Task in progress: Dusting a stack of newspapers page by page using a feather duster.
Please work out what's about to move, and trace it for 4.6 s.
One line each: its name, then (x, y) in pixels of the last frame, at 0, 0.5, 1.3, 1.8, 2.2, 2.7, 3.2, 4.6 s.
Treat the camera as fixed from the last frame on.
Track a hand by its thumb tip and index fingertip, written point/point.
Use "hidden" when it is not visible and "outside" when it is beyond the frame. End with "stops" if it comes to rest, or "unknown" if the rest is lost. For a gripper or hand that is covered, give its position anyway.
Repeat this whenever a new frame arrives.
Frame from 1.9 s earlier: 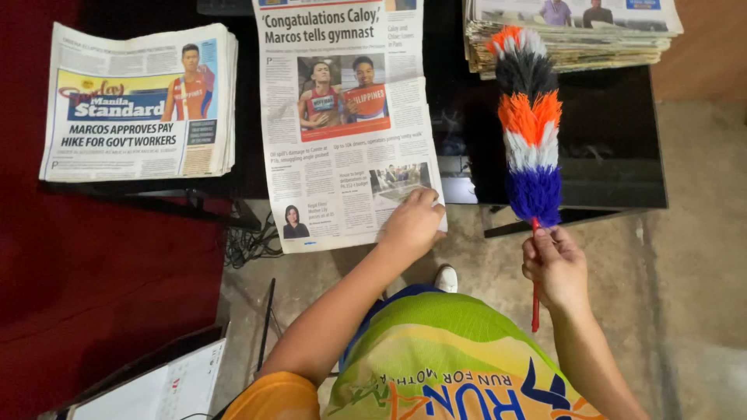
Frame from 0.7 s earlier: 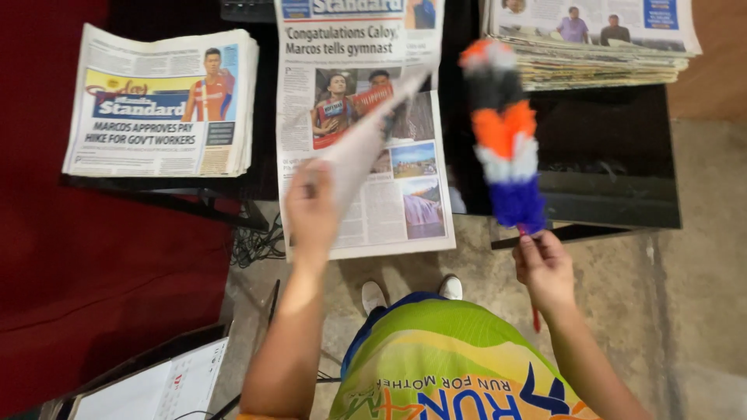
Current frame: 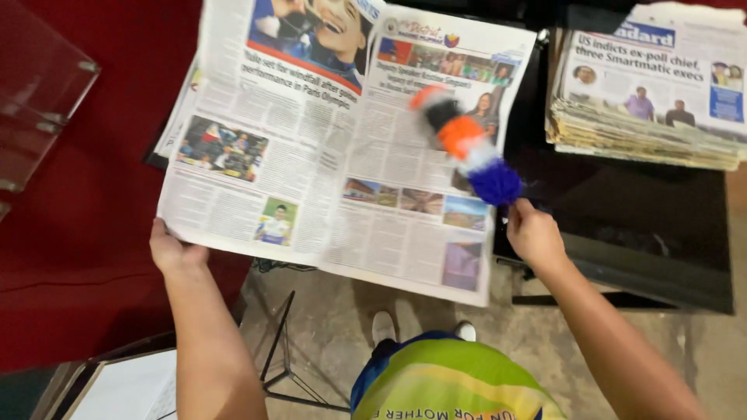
multicolored feather duster: (479, 155) (407, 204) (400, 217) (487, 168) (528, 198) (588, 207) (590, 216) (524, 197)
newspaper with 'Congratulations Caloy' front page: (350, 140) (355, 140) (360, 140) (372, 132) (374, 141) (375, 135) (376, 136) (375, 144)
left hand: (150, 216)/(169, 203) (341, 246)/(345, 253) (321, 249)/(337, 249) (354, 240)/(376, 254) (411, 274)/(399, 292) (487, 270)/(483, 270) (481, 256)/(484, 244) (490, 255)/(485, 239)
right hand: (508, 218)/(511, 218) (480, 203)/(483, 201) (489, 208)/(465, 191) (522, 234)/(526, 233) (545, 269)/(551, 274) (577, 275)/(572, 285) (578, 285)/(574, 295) (509, 260)/(513, 270)

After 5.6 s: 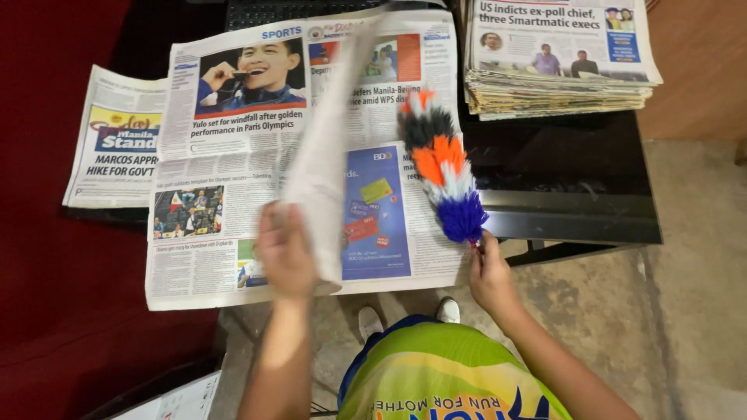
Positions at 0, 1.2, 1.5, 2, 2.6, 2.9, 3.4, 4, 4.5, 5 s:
multicolored feather duster: (451, 188) (392, 194) (424, 161) (405, 196) (417, 151) (375, 169) (440, 159) (510, 172) (502, 179) (492, 165)
newspaper with 'Congratulations Caloy' front page: (313, 157) (324, 168) (326, 163) (330, 167) (333, 167) (333, 163) (332, 151) (318, 151) stops
left hand: (294, 211)/(292, 209) (170, 294)/(174, 297) (179, 303)/(179, 305) (176, 227)/(175, 237) (187, 250)/(188, 256) (193, 242)/(194, 248) (180, 227)/(180, 233) (453, 277)/(454, 261) (470, 272)/(463, 263) (481, 269)/(472, 243)
right hand: (470, 251)/(477, 232) (456, 232)/(454, 228) (469, 213)/(466, 207) (463, 228)/(460, 226) (460, 210)/(455, 182) (436, 215)/(428, 204) (479, 211)/(481, 217) (507, 240)/(522, 254) (499, 254)/(501, 246) (478, 249)/(483, 238)

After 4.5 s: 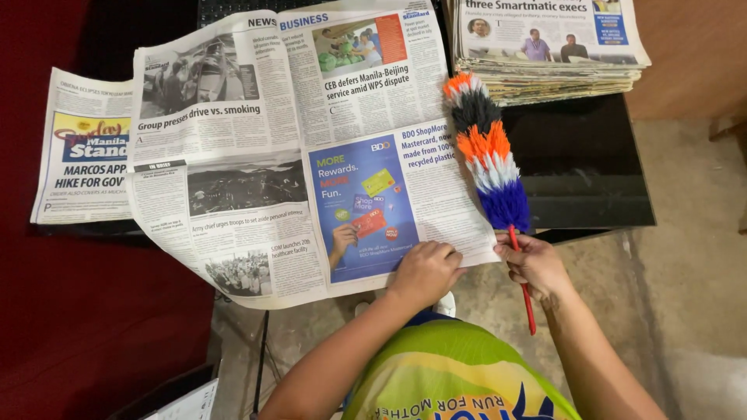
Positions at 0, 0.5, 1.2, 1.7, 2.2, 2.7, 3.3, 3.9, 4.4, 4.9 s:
multicolored feather duster: (494, 173) (484, 160) (472, 163) (476, 163) (505, 153) (486, 160) (458, 144) (345, 198) (335, 112) (286, 233)
newspaper with 'Congratulations Caloy' front page: (302, 149) (307, 150) (306, 152) (306, 153) (308, 154) (314, 166) (320, 176) (323, 173) stops
left hand: (464, 268)/(457, 259) (476, 266)/(467, 240) (461, 235)/(461, 243) (460, 250)/(457, 242) (451, 224)/(447, 233) (301, 209)/(334, 175) (182, 320)/(190, 320) (224, 280)/(214, 280) (204, 296)/(196, 290) (203, 294)/(197, 288)
right hand: (493, 249)/(494, 241) (472, 245)/(476, 234) (458, 247)/(468, 239) (469, 242)/(475, 239) (491, 226)/(493, 232) (487, 224)/(475, 229) (465, 217)/(462, 220) (387, 253)/(392, 236) (378, 179)/(383, 161) (357, 198)/(358, 196)

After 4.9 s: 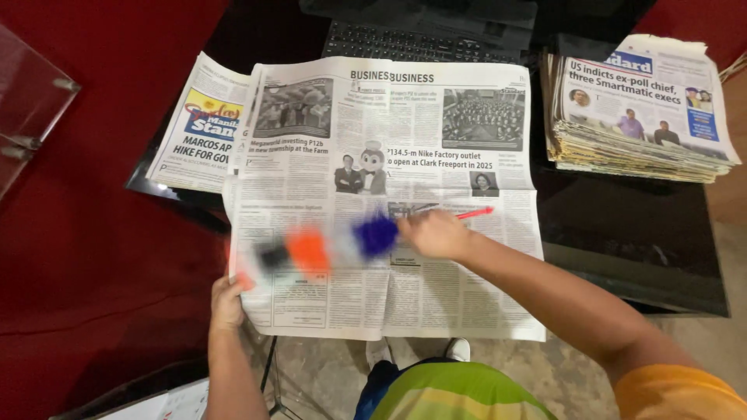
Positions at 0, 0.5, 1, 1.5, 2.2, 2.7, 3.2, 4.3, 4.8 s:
multicolored feather duster: (342, 244) (405, 253) (477, 192) (531, 136) (548, 135) (416, 229) (468, 267) (608, 229) (573, 223)
newspaper with 'Congratulations Caloy' front page: (388, 196) (384, 197) (381, 196) (366, 208) (374, 211) (375, 160) (375, 162) (371, 169) (376, 174)
left hand: (255, 284)/(250, 276) (250, 264)/(243, 250) (241, 218)/(235, 225) (222, 223)/(218, 227) (217, 215)/(208, 207) (257, 193)/(244, 193) (254, 187)/(241, 185) (489, 280)/(481, 279) (468, 274)/(457, 271)
right hand: (416, 225)/(417, 225) (466, 264)/(467, 258) (506, 235)/(523, 240) (496, 193)/(527, 201) (551, 185)/(550, 177) (469, 285)/(473, 281) (526, 304)/(533, 310) (585, 284)/(584, 299) (564, 273)/(557, 289)

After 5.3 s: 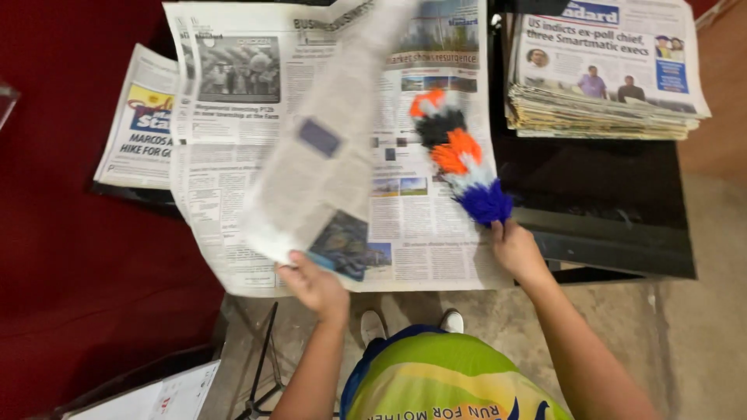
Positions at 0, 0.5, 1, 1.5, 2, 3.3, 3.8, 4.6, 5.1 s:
multicolored feather duster: (470, 178) (475, 175) (403, 220) (418, 152) (427, 150) (408, 162) (474, 166) (541, 160) (495, 177)
newspaper with 'Congratulations Caloy' front page: (338, 146) (338, 141) (349, 143) (346, 169) (357, 167) (354, 162) (325, 132) (342, 126) (334, 122)
left hand: (293, 256)/(294, 248) (210, 284)/(212, 290) (337, 287)/(344, 283) (237, 309)/(234, 307) (214, 142)/(193, 140) (200, 162)/(193, 159) (173, 150)/(162, 150) (275, 142)/(231, 117) (485, 265)/(488, 241)
right hand: (496, 222)/(500, 236) (499, 219)/(505, 234) (464, 235)/(470, 234) (461, 184)/(470, 192) (464, 185)/(472, 194) (450, 201)/(454, 210) (505, 215)/(504, 235) (532, 215)/(552, 219) (514, 235)/(529, 228)

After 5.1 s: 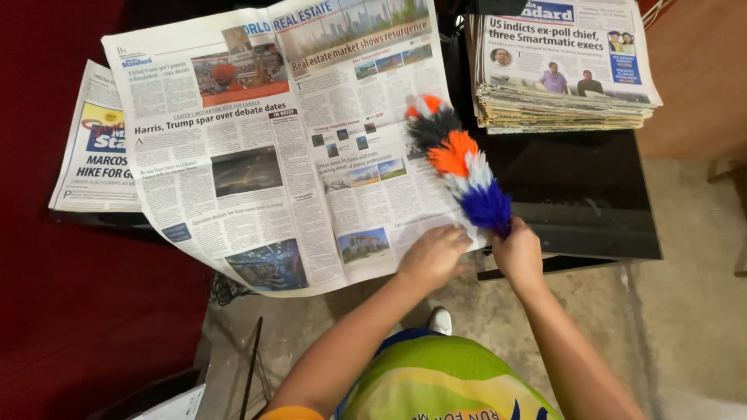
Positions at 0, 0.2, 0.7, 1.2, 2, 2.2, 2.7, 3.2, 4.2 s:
multicolored feather duster: (469, 181) (486, 181) (506, 177) (502, 170) (496, 167) (496, 166) (489, 159) (481, 141) (359, 134)
newspaper with 'Congratulations Caloy' front page: (308, 138) (308, 145) (309, 146) (312, 147) (332, 163) (330, 165) (322, 169) stops
left hand: (467, 267)/(469, 244) (464, 261)/(464, 255) (442, 261)/(440, 247) (439, 261)/(426, 260) (221, 303)/(228, 293) (205, 332)/(222, 314) (147, 300)/(155, 296) (168, 195)/(162, 203) (189, 247)/(182, 243)
right hand: (492, 236)/(507, 228) (490, 244)/(500, 248) (503, 226)/(501, 239) (497, 220)/(495, 234) (486, 225)/(490, 232) (492, 227)/(491, 229) (488, 216)/(497, 225) (487, 199)/(498, 205) (408, 182)/(408, 175)

